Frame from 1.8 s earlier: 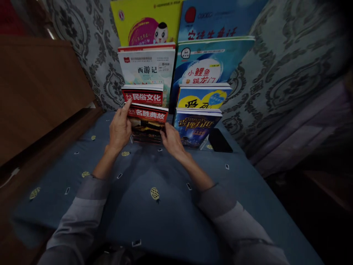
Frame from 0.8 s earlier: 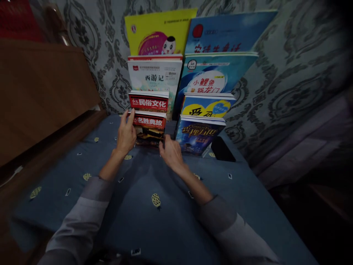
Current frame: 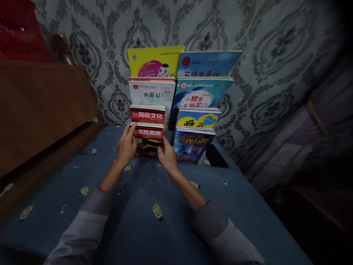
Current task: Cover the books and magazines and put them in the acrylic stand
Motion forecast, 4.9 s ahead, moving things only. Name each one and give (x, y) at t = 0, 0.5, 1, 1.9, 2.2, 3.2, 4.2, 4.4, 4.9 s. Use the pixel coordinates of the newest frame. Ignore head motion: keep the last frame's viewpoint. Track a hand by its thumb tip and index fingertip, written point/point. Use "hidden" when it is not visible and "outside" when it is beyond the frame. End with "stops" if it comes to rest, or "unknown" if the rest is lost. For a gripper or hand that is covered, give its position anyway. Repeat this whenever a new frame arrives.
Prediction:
left hand: (132, 137)/(137, 122) (134, 137)/(137, 122) (132, 138)/(133, 127) (136, 136)/(133, 121) (137, 135)/(134, 120) (134, 135)/(133, 126) (132, 136)/(133, 130) (132, 136)/(134, 132) (132, 134)/(130, 120)
right hand: (159, 147)/(158, 134) (158, 147)/(159, 136) (156, 151)/(158, 145) (155, 149)/(157, 143) (156, 143)/(160, 129) unknown

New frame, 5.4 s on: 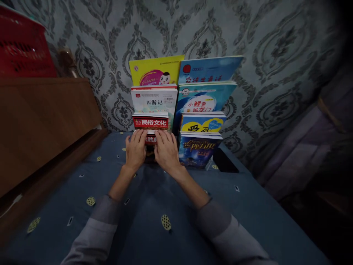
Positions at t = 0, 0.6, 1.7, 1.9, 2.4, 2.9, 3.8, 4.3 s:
left hand: (142, 143)/(147, 131) (138, 134)/(141, 116) (137, 122)/(143, 106) (139, 105)/(144, 85) (139, 103)/(143, 86) (157, 83)/(164, 66) (161, 68)/(168, 67) (169, 65)/(170, 64)
right hand: (157, 145)/(154, 132) (157, 137)/(154, 121) (159, 121)/(155, 108) (162, 104)/(159, 86) (162, 105)/(161, 83) (196, 85)/(194, 67) (205, 60)/(194, 63) (204, 61)/(194, 63)

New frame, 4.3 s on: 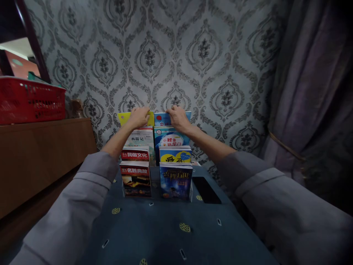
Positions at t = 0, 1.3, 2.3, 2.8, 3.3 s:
left hand: (147, 115)/(149, 113) (163, 134)/(165, 126) unknown
right hand: (169, 113)/(165, 113) (173, 134)/(169, 126) (186, 152)/(187, 145) (184, 152)/(186, 146) (183, 154)/(182, 142)

